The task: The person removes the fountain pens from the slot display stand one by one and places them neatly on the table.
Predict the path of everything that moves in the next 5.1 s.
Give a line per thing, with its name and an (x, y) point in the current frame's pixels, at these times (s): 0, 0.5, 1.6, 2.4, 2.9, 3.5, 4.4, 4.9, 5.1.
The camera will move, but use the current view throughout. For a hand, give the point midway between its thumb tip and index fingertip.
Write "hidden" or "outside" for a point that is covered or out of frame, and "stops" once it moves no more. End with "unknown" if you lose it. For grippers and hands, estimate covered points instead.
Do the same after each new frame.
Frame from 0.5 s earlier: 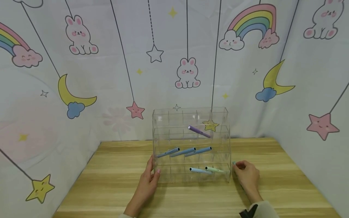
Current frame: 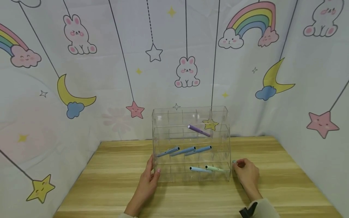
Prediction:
purple fountain pen: (198, 131) (198, 131) (198, 131) (198, 131) (198, 131) (198, 131) (199, 130) (199, 126) (201, 123)
right hand: (231, 161) (233, 153) (230, 139) (215, 131) (202, 129) (190, 128) (188, 127) (189, 121) (192, 117)

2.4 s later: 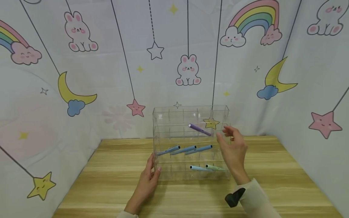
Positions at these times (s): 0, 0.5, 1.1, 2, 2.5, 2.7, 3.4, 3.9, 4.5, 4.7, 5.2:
purple fountain pen: (200, 130) (200, 130) (200, 130) (200, 130) (200, 125) (202, 122) (205, 129) (214, 138) (229, 147) (237, 149) (244, 161)
right hand: (216, 130) (203, 128) (191, 127) (188, 126) (190, 120) (193, 116) (203, 118) (211, 124) (225, 131) (230, 132) (237, 144)

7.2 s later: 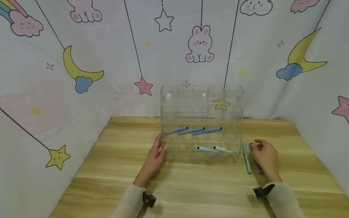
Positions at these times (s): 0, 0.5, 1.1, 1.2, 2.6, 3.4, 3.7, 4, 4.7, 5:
blue fountain pen: (209, 131) (209, 131) (209, 131) (209, 131) (209, 131) (227, 122) (242, 122) (254, 127) (273, 143) (275, 146)
right hand: (250, 141) (251, 128) (246, 119) (244, 119) (212, 129) (234, 118) (247, 115) (256, 118) (264, 122) (266, 126)

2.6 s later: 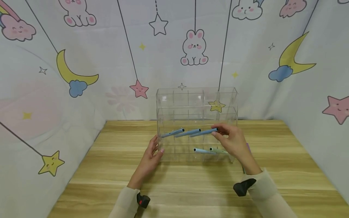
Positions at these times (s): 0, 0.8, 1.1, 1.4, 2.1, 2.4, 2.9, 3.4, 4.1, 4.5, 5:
blue fountain pen: (204, 132) (222, 123) (236, 123) (248, 127) (267, 142) (269, 146) (263, 152) (261, 157) stops
right hand: (208, 130) (229, 119) (241, 116) (250, 118) (257, 122) (260, 127) (255, 136) (252, 142) (249, 144) (251, 142) (252, 130)

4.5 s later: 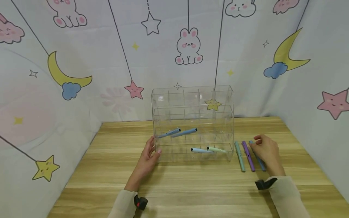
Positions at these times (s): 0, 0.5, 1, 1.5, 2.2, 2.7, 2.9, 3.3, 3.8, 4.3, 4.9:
pale lime fountain pen: (218, 150) (218, 150) (218, 150) (218, 150) (218, 150) (217, 150) (217, 150) (222, 144) (245, 139) (265, 151) (267, 156)
right hand: (247, 140) (248, 128) (239, 123) (214, 137) (201, 149) (202, 151) (203, 150) (211, 141) (232, 126) (252, 132) (253, 138)

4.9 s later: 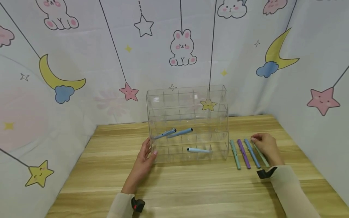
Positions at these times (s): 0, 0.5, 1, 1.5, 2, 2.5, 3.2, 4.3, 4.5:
blue fountain pen: (181, 133) (181, 133) (185, 131) (216, 122) (264, 135) (267, 153) stops
blue fountain pen: (165, 134) (165, 134) (165, 134) (165, 134) (165, 134) (165, 134) (165, 134) (194, 125) (220, 124)
right hand: (247, 136) (206, 125) (190, 129) (221, 119) (258, 117) (254, 137) (228, 124) (197, 116) (222, 111)

